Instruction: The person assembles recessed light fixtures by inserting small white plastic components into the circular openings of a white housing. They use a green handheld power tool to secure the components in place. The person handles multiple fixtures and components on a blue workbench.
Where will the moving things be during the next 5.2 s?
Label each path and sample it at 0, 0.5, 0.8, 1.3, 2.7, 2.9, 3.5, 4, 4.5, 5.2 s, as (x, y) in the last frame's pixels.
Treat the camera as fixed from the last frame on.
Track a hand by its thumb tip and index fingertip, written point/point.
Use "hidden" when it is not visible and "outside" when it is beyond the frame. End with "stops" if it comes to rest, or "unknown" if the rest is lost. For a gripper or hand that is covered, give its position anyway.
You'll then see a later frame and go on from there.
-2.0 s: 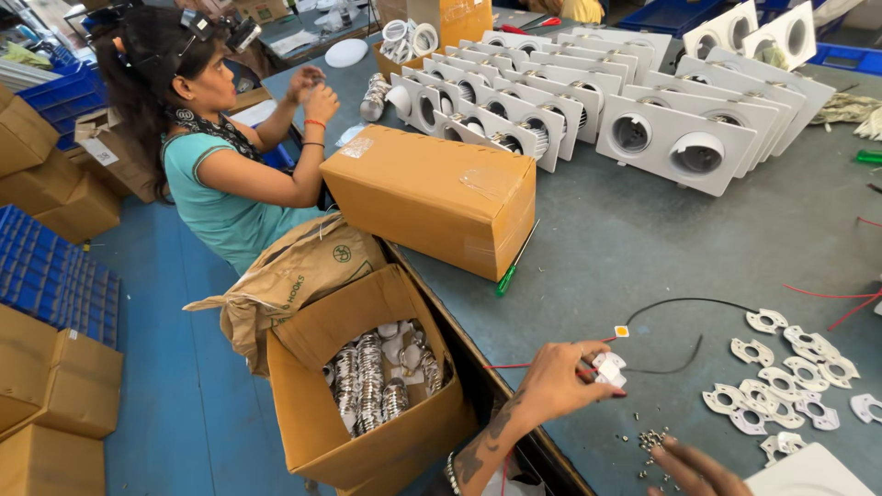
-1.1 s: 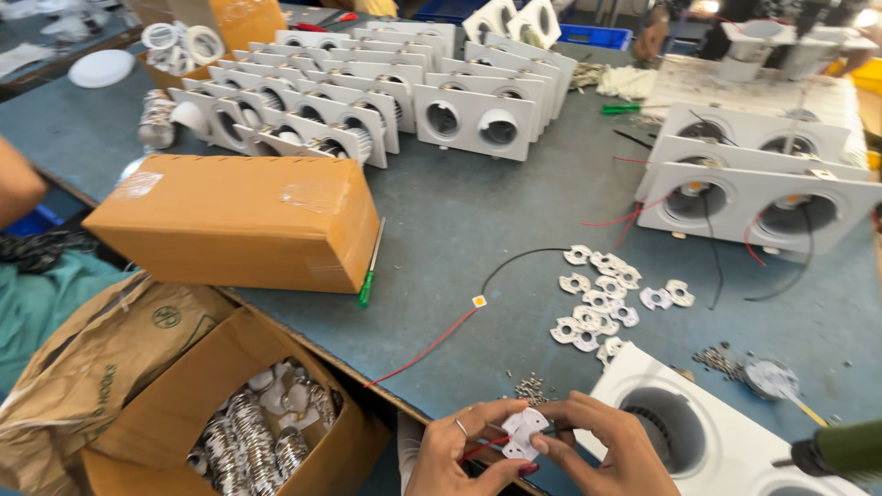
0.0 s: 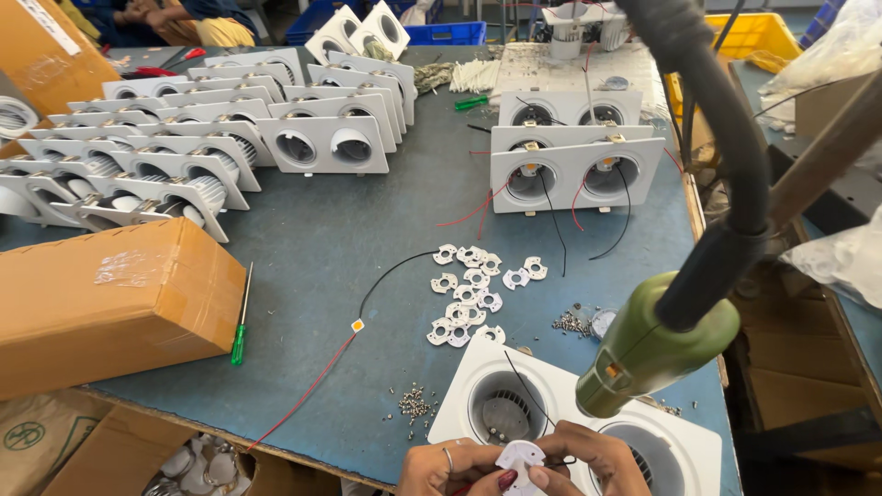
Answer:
white round LED holder with red and black wires: (521, 467) (467, 445) (379, 405) (369, 350) (388, 354) (389, 355) (389, 359) (382, 362) (386, 363) (388, 368)
left hand: (506, 474)/(513, 455) (456, 444)/(459, 427) (369, 400)/(371, 385) (362, 363)/(363, 349) (381, 364)/(381, 353) (382, 364)/(383, 355) (383, 369)/(384, 360) (376, 373)/(379, 363) (380, 371)/(382, 362) (381, 379)/(386, 365)
right hand: (534, 472)/(531, 458) outside/(598, 465) (683, 363)/(686, 350) (645, 349)/(636, 340) (657, 344)/(648, 333) (656, 353)/(648, 342) (642, 357)/(654, 351) (652, 338)/(646, 332) (659, 346)/(650, 337) (687, 334)/(678, 317)

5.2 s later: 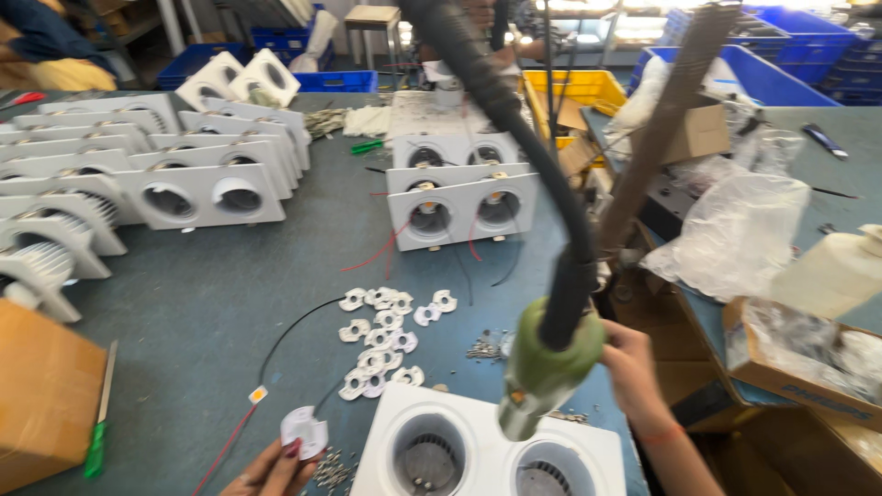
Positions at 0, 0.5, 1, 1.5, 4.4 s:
white round LED holder with red and black wires: (303, 433) (365, 464) (371, 480) (375, 484) hidden
thin paste applicator stick: hidden (471, 465) outside outside hidden
left hand: (296, 447)/(301, 430) (354, 477)/(362, 454) outside/(366, 471) outside/(367, 473) (297, 476)/(294, 461)
right hand: (584, 344)/(575, 329) (519, 465)/(516, 458) (421, 492)/(400, 475) outside/(406, 486) (540, 347)/(543, 323)

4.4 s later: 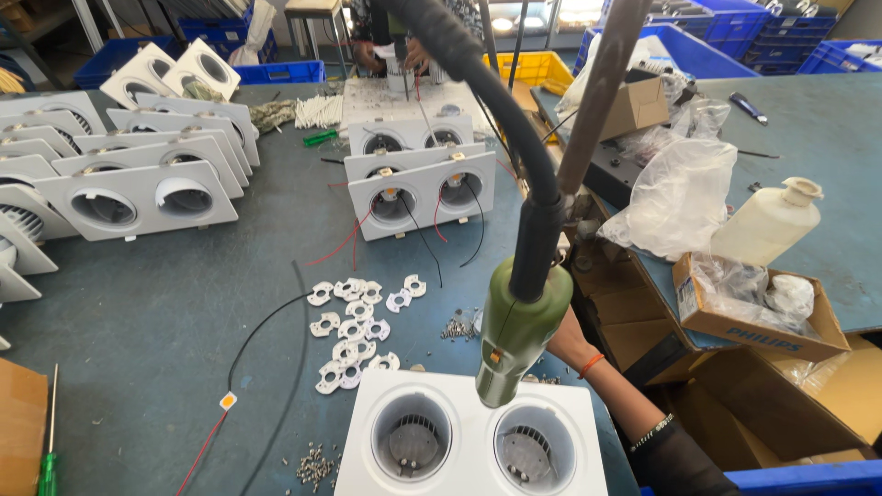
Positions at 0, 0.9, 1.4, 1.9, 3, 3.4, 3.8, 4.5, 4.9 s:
white round LED holder with red and black wires: hidden outside outside outside (539, 462) (536, 465) (536, 459) stops
left hand: (280, 475)/(275, 461) outside outside outside (509, 484)/(503, 482) (501, 489)/(494, 485) (502, 487)/(495, 483) outside/(530, 467) outside/(530, 475)
right hand: (512, 318)/(513, 294) outside outside outside outside/(565, 459) (576, 493)/(555, 455) stops

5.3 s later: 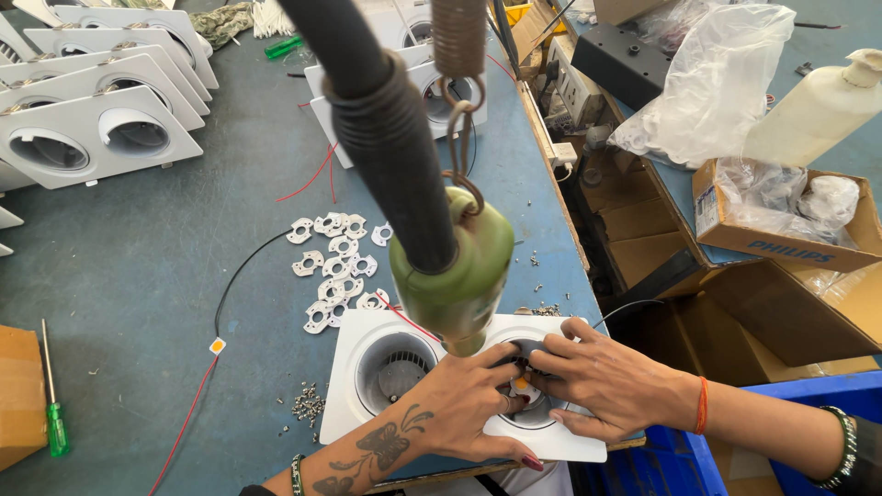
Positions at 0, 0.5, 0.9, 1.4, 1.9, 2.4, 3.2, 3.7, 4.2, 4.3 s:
green electric screwdriver: (453, 267) (453, 267) (453, 267) (453, 267) (453, 267) (453, 267) (453, 267) (453, 267) (600, 314) (630, 314)
right hand: (558, 418)/(543, 382) (610, 312)/(579, 301) (564, 288)/(558, 281) (548, 279)/(546, 275) (539, 332)/(531, 319) (510, 365)/(499, 356) (537, 406)/(530, 397) (551, 427)/(544, 416) (551, 414)/(548, 399) (557, 419)/(558, 405)

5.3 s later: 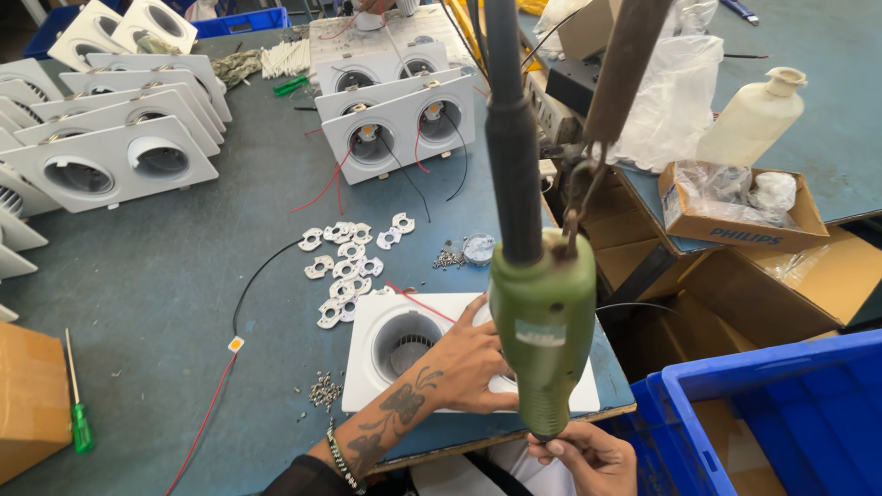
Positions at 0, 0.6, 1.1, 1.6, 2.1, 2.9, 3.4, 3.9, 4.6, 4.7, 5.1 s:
green electric screwdriver: (543, 328) (422, 322) (393, 272) (436, 291) (454, 168) (454, 168) (454, 168) (454, 168) (641, 264) (629, 276) (586, 297)
left hand: (527, 408)/(530, 371) (512, 406)/(529, 388) (526, 413)/(504, 373) (515, 404)/(528, 392) (527, 421)/(512, 370) (532, 416)/(504, 379) (533, 415)/(506, 377) (533, 417)/(517, 379) stops
right hand: (553, 442)/(546, 429) (474, 463)/(468, 458) (439, 430)/(432, 425) (458, 437)/(452, 430) (557, 365)/(548, 349) (545, 358)/(541, 360) (550, 353)/(542, 357) (561, 347)/(536, 271) (604, 302)/(611, 235) (612, 311)/(604, 256) (587, 336)/(567, 283)

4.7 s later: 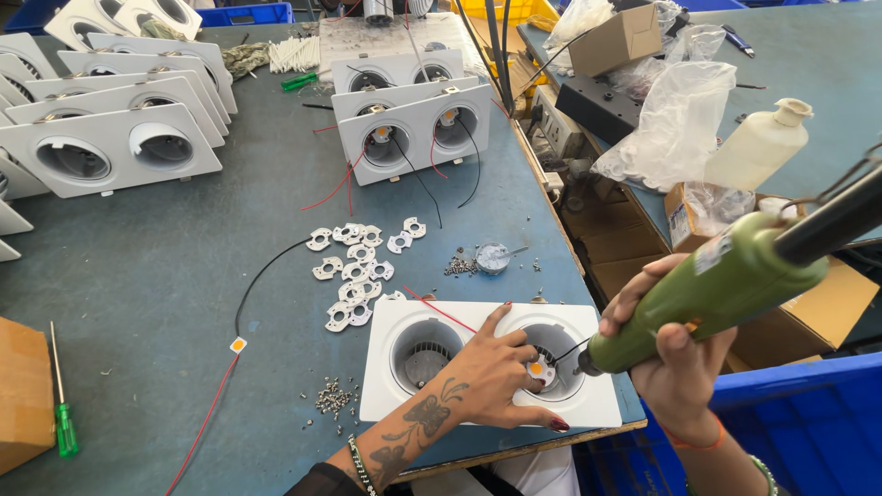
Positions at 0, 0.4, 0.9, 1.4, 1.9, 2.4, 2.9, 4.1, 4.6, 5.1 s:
green electric screwdriver: (703, 293) (640, 313) (633, 316) (625, 320) (728, 256) (597, 277) (595, 261) (539, 269) (548, 269) (554, 265)
left hand: (556, 432)/(535, 394) (556, 434)/(534, 392) (555, 435)/(532, 391) (555, 433)/(532, 393) (541, 395)/(548, 362) (328, 376)/(327, 367) (343, 367)/(337, 365) (401, 381)/(420, 405) (409, 381)/(427, 399) (411, 377)/(434, 404)
right hand: (672, 328)/(652, 271) (633, 352)/(603, 296) (626, 352)/(594, 303) (620, 364)/(587, 313) (749, 298)/(683, 257) (627, 233)/(613, 238) (660, 255)/(588, 236) (631, 291)/(500, 269) (637, 305)/(510, 270) (639, 299)/(516, 275)

